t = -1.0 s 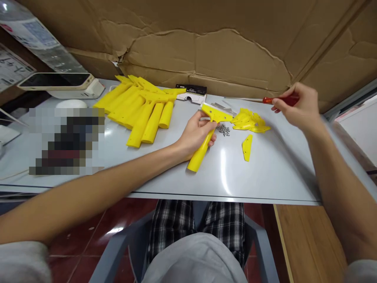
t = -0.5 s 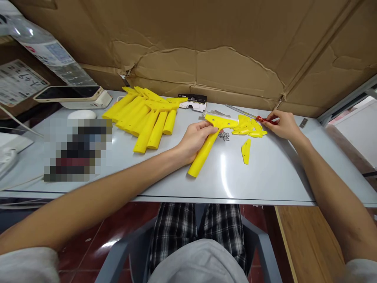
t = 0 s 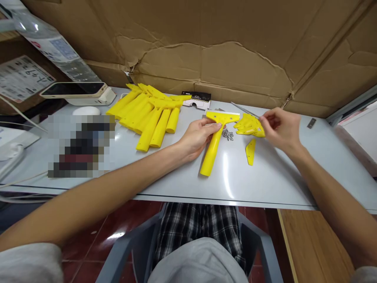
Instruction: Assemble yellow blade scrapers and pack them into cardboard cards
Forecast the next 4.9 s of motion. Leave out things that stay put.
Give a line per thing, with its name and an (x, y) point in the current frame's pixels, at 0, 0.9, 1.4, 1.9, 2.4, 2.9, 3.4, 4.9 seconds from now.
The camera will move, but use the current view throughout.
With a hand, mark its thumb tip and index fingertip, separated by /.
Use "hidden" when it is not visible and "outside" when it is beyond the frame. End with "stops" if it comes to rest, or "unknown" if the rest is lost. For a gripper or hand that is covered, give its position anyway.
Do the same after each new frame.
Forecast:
assembled yellow scraper: (214, 141) (226, 131) (232, 129) (231, 128) (231, 129) (245, 118) (240, 121) (256, 117)
black and white cardboard card: (196, 100) (196, 100) (215, 104) (218, 95) (222, 78) (258, 121) (232, 124) (239, 138)
left hand: (223, 126)/(221, 123) (200, 105)/(204, 92) (200, 103)/(204, 100) unknown
right hand: (260, 119)/(262, 120) (217, 145)/(217, 141) (223, 138)/(223, 138) (221, 139)/(222, 139) (221, 138)/(221, 138) (235, 120)/(234, 125) (231, 127)/(233, 130) (232, 124)/(235, 126)

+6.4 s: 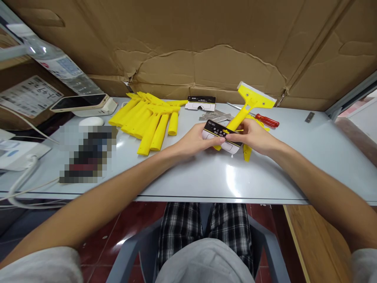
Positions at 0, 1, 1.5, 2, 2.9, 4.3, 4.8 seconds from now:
assembled yellow scraper: (240, 117) (224, 135) (218, 143) (216, 141) (221, 149) (222, 174) (224, 161)
black and white cardboard card: (223, 137) (224, 136) (222, 133) (219, 124) (223, 121) (218, 144) (218, 136)
left hand: (228, 140)/(223, 135) (228, 140)/(222, 134) (228, 139)/(221, 133) (230, 137)/(222, 128) (221, 122)/(208, 108) (217, 145)/(216, 139) (216, 137)/(215, 135)
right hand: (222, 139)/(225, 132) (236, 115)/(237, 117) (230, 119)/(231, 122) (224, 129)/(229, 119) (229, 124)/(235, 113) (218, 170)/(234, 173) (221, 155)/(234, 163)

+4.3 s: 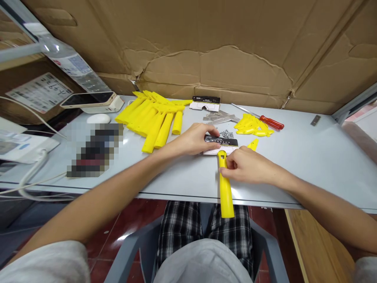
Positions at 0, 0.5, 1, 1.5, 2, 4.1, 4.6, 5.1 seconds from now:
assembled yellow scraper: (224, 175) (226, 162) (226, 158) (227, 156) (227, 158) hidden (293, 131) (293, 131)
black and white cardboard card: (221, 145) (222, 136) (224, 131) (225, 133) (225, 132) hidden (294, 117) (294, 117)
left hand: (220, 146)/(219, 139) (219, 137)/(218, 136) (217, 139)/(216, 128) (210, 172)/(209, 153) (211, 172)/(211, 153) (213, 141)/(212, 133) (172, 109)/(170, 101) (167, 117)/(164, 100)
right hand: (221, 170)/(236, 175) (224, 156)/(236, 164) (226, 149)/(239, 160) (237, 178)/(236, 157) (224, 148)/(232, 141) (260, 101)/(268, 102) (255, 117)/(258, 116) (257, 120)/(258, 117)

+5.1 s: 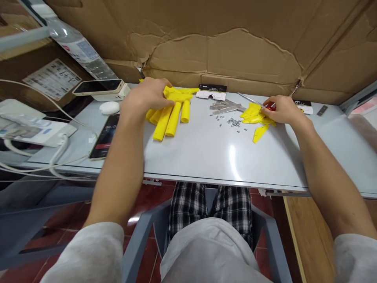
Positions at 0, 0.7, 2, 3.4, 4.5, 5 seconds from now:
yellow scraper handle: (164, 119) (198, 111) (222, 139) stops
left hand: (175, 105)/(171, 88) (215, 97)/(207, 91) (230, 117)/(229, 114) (234, 121)/(232, 117) stops
right hand: (263, 109)/(264, 106) (261, 107)/(260, 106) (247, 113)/(241, 110) (243, 110)/(246, 112) (244, 111)/(245, 110) (250, 101)/(252, 104)

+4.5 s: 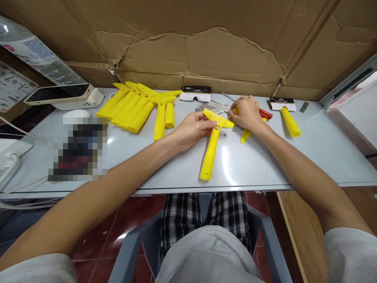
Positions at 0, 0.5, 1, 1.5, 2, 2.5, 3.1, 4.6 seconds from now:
yellow scraper handle: (212, 145) (212, 145) (211, 145) (208, 147) (202, 155) (200, 157) (201, 146) (208, 144)
metal scraper blade: hidden (226, 97) (234, 101) (233, 123) (230, 133) (230, 131) (212, 112) (212, 109)
left hand: (220, 124)/(218, 120) (221, 123)/(219, 119) (220, 123)/(218, 119) (219, 125)/(218, 122) (227, 133)/(225, 131) (229, 133)/(225, 134) (214, 113)/(212, 117) (222, 121)/(217, 113)
right hand: (231, 112)/(232, 111) (236, 102)/(238, 105) (240, 90)/(245, 95) (233, 107)/(230, 105) (220, 120)/(222, 111) (214, 123)/(220, 116) (222, 120)/(224, 116) (221, 116)/(223, 114)

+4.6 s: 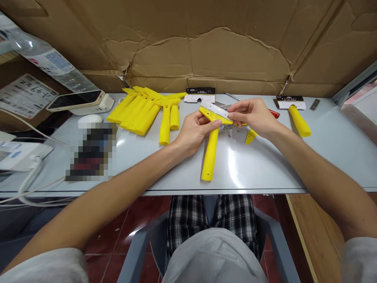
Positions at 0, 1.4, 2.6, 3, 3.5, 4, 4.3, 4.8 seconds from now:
yellow scraper handle: (211, 145) (213, 146) (222, 143) stops
left hand: (226, 122)/(220, 113) (228, 123)/(222, 116) (207, 111)/(208, 115) (205, 109)/(206, 113) (206, 109)/(208, 114) stops
right hand: (225, 116)/(227, 114) (224, 119)/(227, 118) (229, 111)/(231, 111) (231, 112)/(233, 109) (231, 112)/(233, 109) (229, 112)/(232, 109) (228, 116)/(232, 108) (231, 115)/(234, 107)

